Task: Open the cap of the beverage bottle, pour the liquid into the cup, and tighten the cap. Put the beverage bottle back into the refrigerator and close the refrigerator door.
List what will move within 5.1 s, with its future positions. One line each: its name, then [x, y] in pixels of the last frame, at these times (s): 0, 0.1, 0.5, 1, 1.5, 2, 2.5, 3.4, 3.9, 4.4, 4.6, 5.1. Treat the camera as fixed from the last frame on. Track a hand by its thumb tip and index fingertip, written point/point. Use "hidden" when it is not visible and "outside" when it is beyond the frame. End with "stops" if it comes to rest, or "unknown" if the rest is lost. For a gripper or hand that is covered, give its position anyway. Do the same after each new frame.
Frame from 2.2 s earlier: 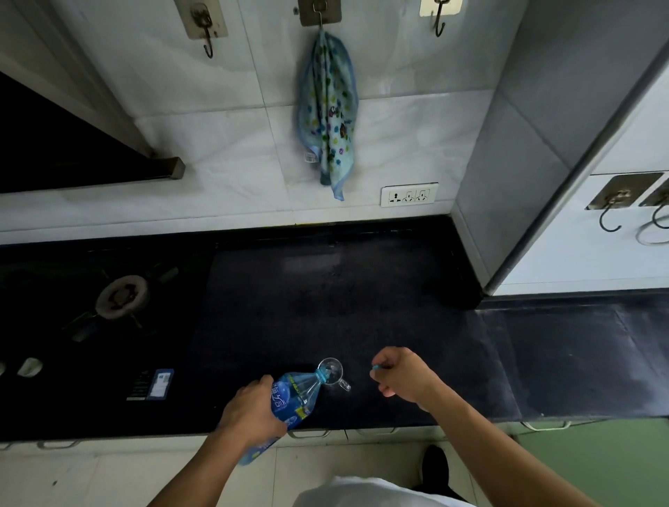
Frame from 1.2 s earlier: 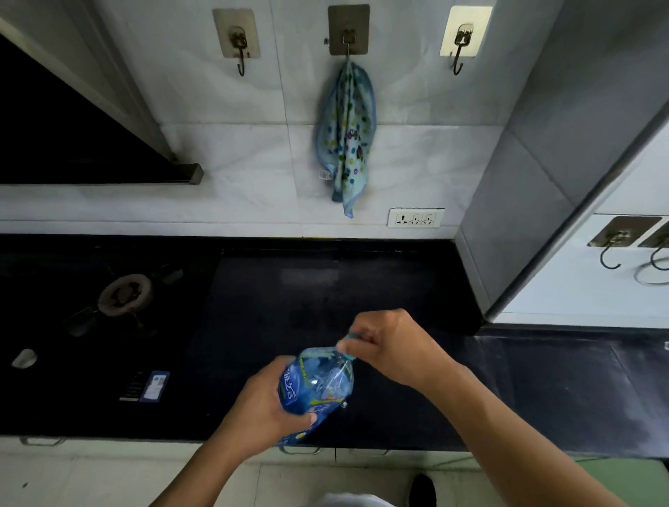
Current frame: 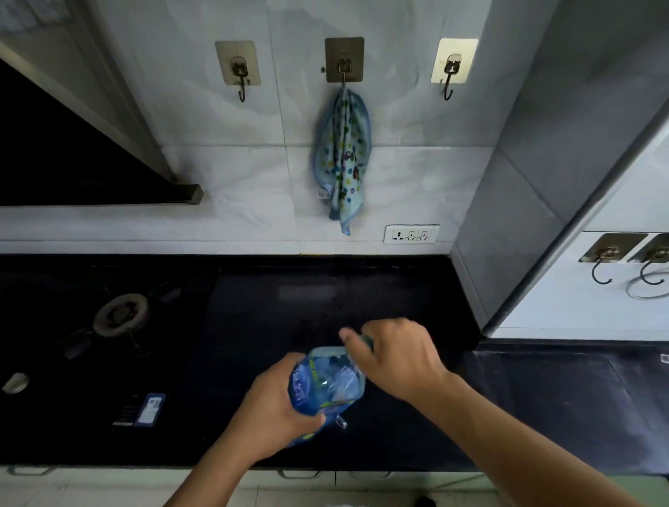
blue beverage bottle: [322, 390] [323, 401] [324, 386] [282, 382] outside hidden hidden hidden hidden hidden hidden hidden
light blue bottle cap: [365, 342] [366, 362] [326, 338] [284, 312] outside hidden hidden hidden hidden hidden hidden hidden
left hand: [325, 425]/[322, 369] [317, 434]/[326, 373] [321, 416]/[316, 379] [292, 415]/[264, 357] outside unknown
right hand: [345, 328]/[380, 353] [341, 355]/[370, 360] [361, 335]/[376, 364] [324, 347]/[289, 366] outside unknown

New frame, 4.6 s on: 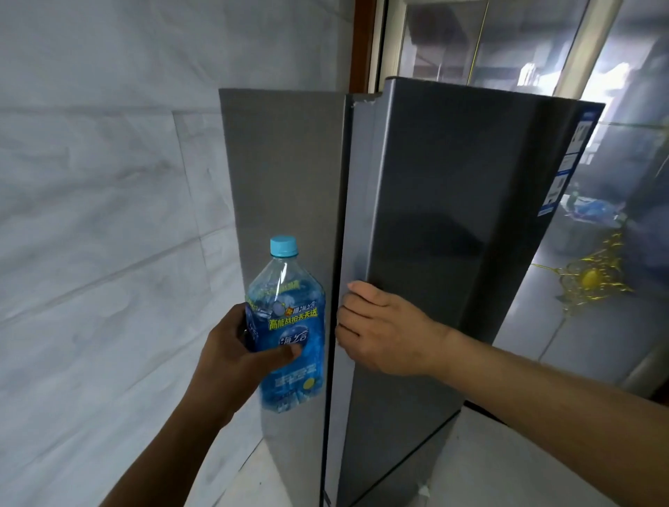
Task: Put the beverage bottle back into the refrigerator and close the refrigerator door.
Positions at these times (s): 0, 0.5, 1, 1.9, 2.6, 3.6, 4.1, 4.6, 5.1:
blue beverage bottle: [287, 331] [292, 359] [488, 466] outside [461, 248] [420, 229] [445, 226] stops
light blue bottle cap: [283, 246] [283, 257] [467, 308] outside [463, 190] [418, 194] [434, 191] stops
dark gray refrigerator door: [460, 267] [461, 259] [517, 312] outside outside outside outside outside outside
left hand: [300, 352]/[278, 315] [311, 390]/[277, 336] outside/[446, 422] outside/[657, 434] [469, 261]/[448, 240] [428, 240]/[408, 221] [501, 213]/[495, 203] outside outside
right hand: [344, 331]/[348, 322] [353, 337]/[351, 327] [564, 461]/[565, 457] outside [573, 214]/[603, 233] [583, 220]/[614, 230] [577, 222]/[603, 228] outside outside

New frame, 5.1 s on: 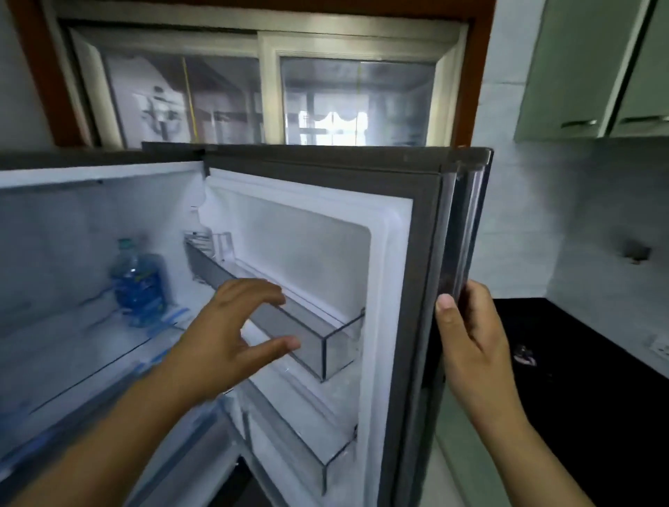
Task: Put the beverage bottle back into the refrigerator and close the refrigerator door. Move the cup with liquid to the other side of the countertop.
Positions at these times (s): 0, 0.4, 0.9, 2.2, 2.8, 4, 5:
dark gray refrigerator door: [329, 324] [216, 415] [3, 415] [156, 401] hidden hidden hidden
left hand: [297, 344]/[287, 309] [93, 419]/[69, 328] outside outside unknown
right hand: [444, 296]/[435, 290] [217, 430]/[264, 336] outside outside unknown

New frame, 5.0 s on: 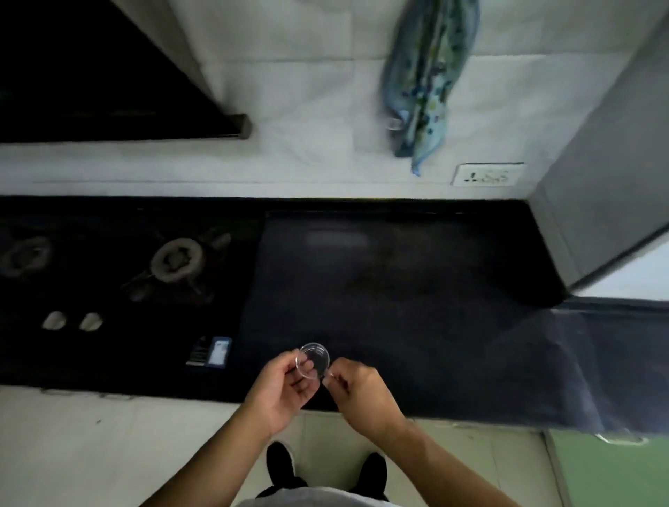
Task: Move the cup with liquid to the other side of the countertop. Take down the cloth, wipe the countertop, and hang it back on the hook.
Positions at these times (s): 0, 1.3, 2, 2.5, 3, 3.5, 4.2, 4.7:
small clear glass cup with handle: [313, 362] outside outside outside outside outside outside hidden
left hand: [304, 356]/[308, 361] outside outside outside outside outside outside outside
right hand: [328, 378]/[335, 389] outside outside outside outside outside outside outside

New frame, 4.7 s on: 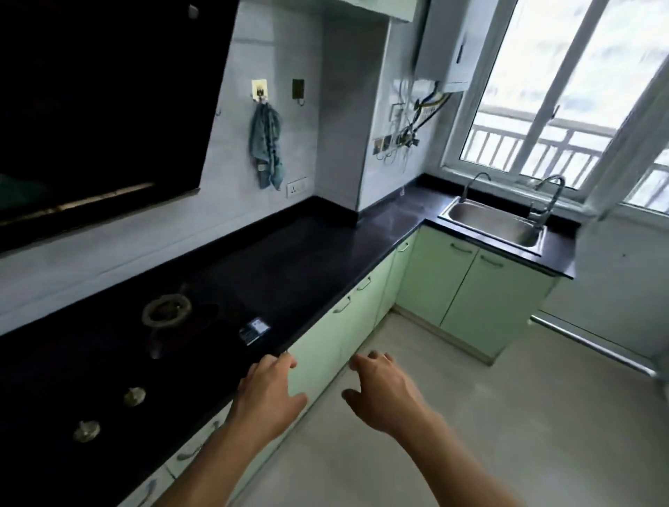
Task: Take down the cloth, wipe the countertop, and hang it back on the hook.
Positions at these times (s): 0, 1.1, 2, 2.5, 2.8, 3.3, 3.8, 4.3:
blue polka-dot cloth: [267, 144] [267, 144] [272, 145] [269, 148] [282, 114] [331, 233] [336, 265] [298, 277]
left hand: [308, 389]/[296, 358] [358, 219]/[346, 211] [277, 128]/[274, 127] [266, 121]/[269, 124] [285, 94]/[284, 96] [319, 230]/[306, 227] [320, 286]/[291, 303] [325, 292]/[284, 298]
right hand: [341, 386]/[350, 363] [371, 221]/[371, 217] [301, 144]/[299, 143] [279, 118]/[281, 121] [302, 89]/[302, 90] [334, 212]/[331, 210] [348, 260]/[337, 256] [317, 274]/[302, 273]

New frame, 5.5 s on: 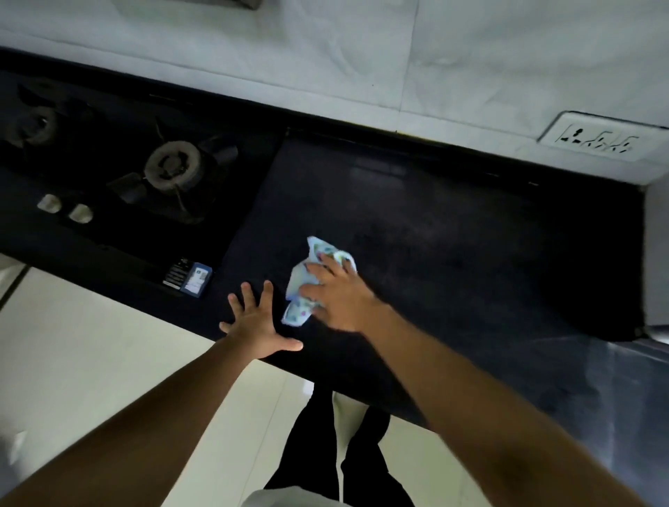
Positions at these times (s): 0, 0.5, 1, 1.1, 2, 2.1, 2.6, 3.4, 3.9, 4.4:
blue polka-dot cloth: [317, 279] [383, 322] [374, 365] [391, 368] [434, 363] [436, 338] [380, 234] outside outside outside
left hand: [302, 347]/[267, 281] [302, 346]/[266, 281] [300, 346]/[265, 281] [301, 344]/[267, 283] [428, 365]/[440, 334] [442, 349]/[459, 319] [356, 149]/[309, 119] outside outside outside
right hand: [316, 310]/[302, 291] [382, 358]/[371, 330] [371, 415]/[357, 382] [398, 418]/[384, 385] [423, 344]/[435, 342] [422, 331]/[434, 327] [448, 126]/[467, 159] outside outside outside

